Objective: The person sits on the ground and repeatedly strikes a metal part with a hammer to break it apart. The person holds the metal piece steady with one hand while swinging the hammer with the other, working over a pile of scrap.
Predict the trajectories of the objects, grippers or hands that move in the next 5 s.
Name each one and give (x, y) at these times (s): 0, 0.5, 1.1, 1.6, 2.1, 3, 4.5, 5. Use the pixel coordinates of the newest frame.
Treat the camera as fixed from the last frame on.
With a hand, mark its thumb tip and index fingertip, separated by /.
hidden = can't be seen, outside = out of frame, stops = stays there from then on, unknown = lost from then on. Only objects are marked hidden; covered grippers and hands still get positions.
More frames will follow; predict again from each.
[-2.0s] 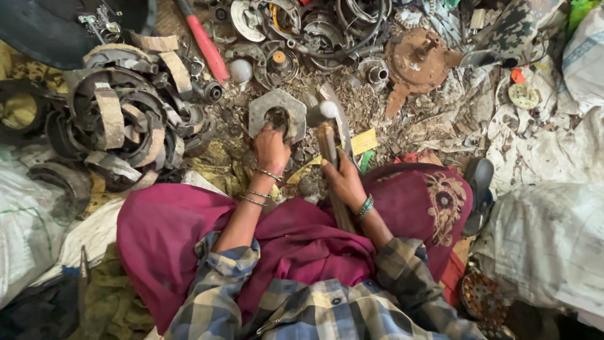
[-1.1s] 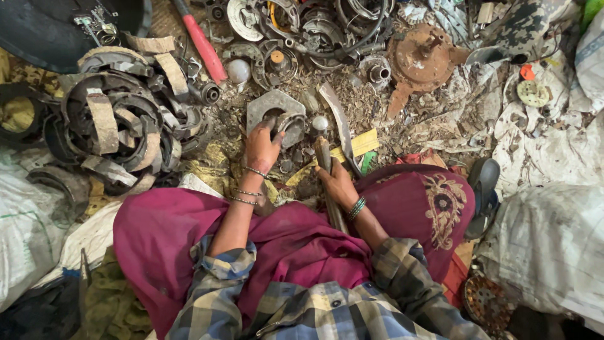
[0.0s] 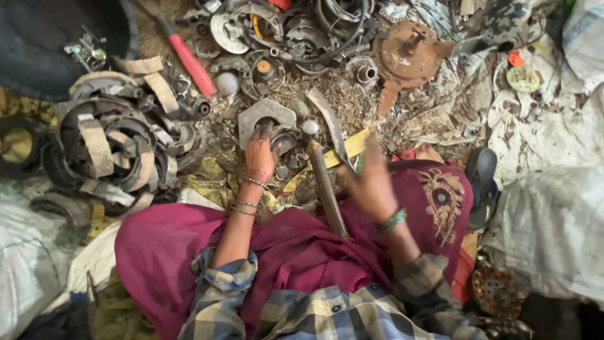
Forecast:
wooden-handled hammer: (319, 166) (246, 180) (134, 270) (118, 336) (122, 325) (238, 230) (315, 170) (312, 168)
curved metal brake shoe: (281, 140) (194, 177) (99, 303) hidden hidden (190, 235) (273, 135) (270, 131)
left hand: (280, 144)/(269, 122) (198, 185)/(175, 172) (110, 292)/(73, 315) unknown
right hand: (343, 169)/(363, 137) (247, 204)/(239, 168) (143, 290)/(111, 268) (158, 293)/(138, 271) (147, 315)/(133, 297) (234, 241)/(240, 233) (307, 177)/(309, 171) (307, 175)/(309, 175)

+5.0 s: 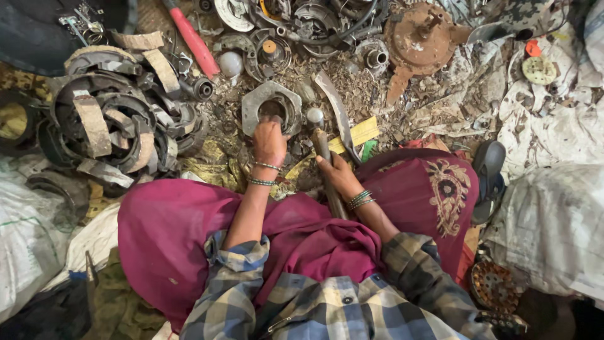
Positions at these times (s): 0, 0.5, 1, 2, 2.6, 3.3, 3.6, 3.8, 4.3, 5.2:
wooden-handled hammer: (323, 151) (339, 146) (337, 142) (322, 155) (331, 158) (326, 158) (326, 159) (325, 161) (325, 159) (351, 142)
left hand: (288, 135)/(278, 125) (289, 135)/(285, 129) (281, 129)/(283, 130) (283, 127)/(284, 128) (285, 127)/(285, 129) (279, 109)/(272, 107) (279, 103)/(269, 116) (284, 105)/(274, 109) (284, 133)/(282, 133) (284, 129)/(284, 131)
right hand: (318, 158)/(320, 158) (331, 168)/(338, 144) (331, 168)/(336, 153) (317, 174)/(321, 151) (325, 179)/(328, 161) (323, 171)/(323, 169) (321, 173)/(322, 171) (319, 173)/(320, 169) (318, 173)/(319, 168) (341, 165)/(347, 148)

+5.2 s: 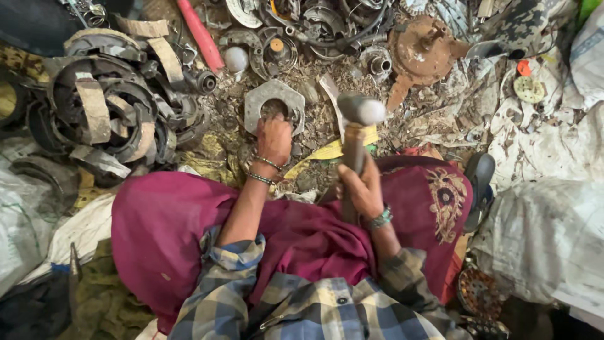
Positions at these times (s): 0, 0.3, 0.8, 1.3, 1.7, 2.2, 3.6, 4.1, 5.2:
wooden-handled hammer: (355, 146) (326, 147) (332, 146) (346, 152) (351, 146) (358, 164) (447, 115) stops
curved metal brake shoe: (288, 117) (290, 117) (275, 113) (278, 113) (276, 112) (282, 117) (297, 126) (289, 112) (273, 121)
curved machete blade: (335, 104) (335, 104) (335, 104) (335, 104) (335, 104) (335, 104) (335, 104) (383, 125) (292, 152)
left hand: (286, 131)/(285, 132) (285, 132)/(286, 134) (274, 130)/(273, 132) (281, 130)/(282, 133) (288, 136)/(280, 135) (294, 143)/(285, 139) (316, 146)/(290, 117) (291, 124)/(283, 111) (273, 133)/(266, 116)
right hand: (343, 169)/(349, 152) (324, 164)/(331, 144) (327, 165)/(328, 156) (333, 177)/(338, 154) (344, 174)/(347, 155) (344, 190)/(349, 163) (434, 130)/(437, 121) (356, 149)/(360, 145) (299, 165)/(305, 175)

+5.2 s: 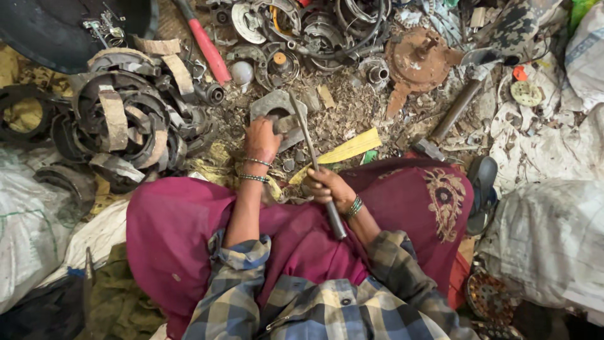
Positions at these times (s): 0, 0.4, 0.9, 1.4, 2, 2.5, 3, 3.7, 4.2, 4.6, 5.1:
curved metal brake shoe: (283, 124) (290, 124) (289, 126) (292, 126) (296, 130) (292, 116) (293, 121) (294, 123) (293, 125) (294, 125) (277, 108)
curved machete blade: (310, 146) (316, 140) (312, 136) (312, 133) (334, 125) (331, 129) (330, 134) stops
left hand: (283, 136)/(277, 120) (292, 136)/(282, 118) (287, 136)/(283, 126) (284, 132)/(283, 124) (283, 130)/(284, 131) (295, 131)/(282, 114) (293, 135)/(284, 112) (295, 137)/(286, 112) (293, 140)/(285, 115) (292, 139)/(283, 122) (276, 121)/(268, 104)
right hand: (309, 165)/(315, 175) (311, 164)/(314, 170) (318, 157)/(321, 156) (318, 157)/(325, 152) (328, 153)/(333, 150) (325, 155)/(332, 160) (472, 179)/(434, 132) outside outside (354, 170)/(361, 153) (319, 176)/(332, 173)

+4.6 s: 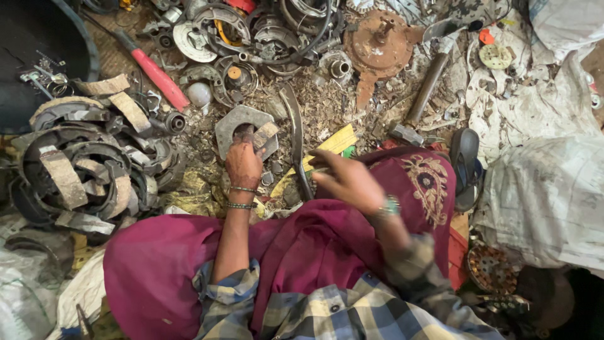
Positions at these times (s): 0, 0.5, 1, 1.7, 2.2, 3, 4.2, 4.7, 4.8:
curved metal brake shoe: (261, 136) (240, 123) (259, 133) (263, 138) (262, 137) (261, 136) (263, 136) stops
curved machete blade: (297, 142) (299, 138) (299, 116) (327, 91) (346, 82) (282, 122) (328, 87) (289, 101) (347, 102)
left hand: (262, 151)/(250, 136) (242, 136)/(231, 121) (256, 145)/(248, 136) (261, 152)/(254, 152) (253, 148)/(252, 151) (248, 141)/(248, 138) (251, 143)/(251, 138) stops
right hand: (323, 174)/(328, 155) (300, 180)/(312, 175) (298, 170)/(301, 162) (310, 165)/(319, 157) (314, 160)/(321, 149) (297, 166)/(303, 157) (314, 157)/(322, 147) (303, 169)/(312, 156) (310, 171)/(320, 157)

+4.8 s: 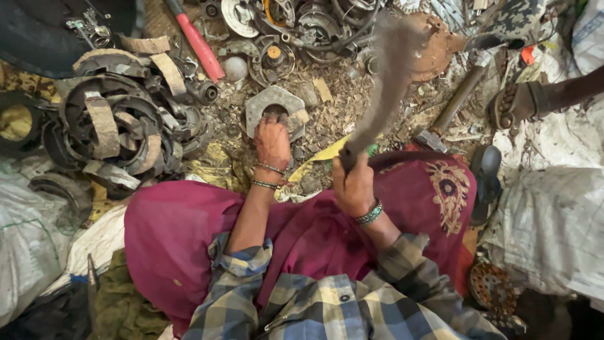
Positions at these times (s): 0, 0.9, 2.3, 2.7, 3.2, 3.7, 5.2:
curved machete blade: (385, 99) (331, 93) (320, 111) (313, 129) (312, 124) stops
right hand: (335, 163)/(347, 151) (335, 162)/(345, 152) (328, 159)/(338, 152) (323, 163)/(332, 155) (322, 163)/(331, 160) (319, 167)/(330, 161) (317, 167)/(328, 162)

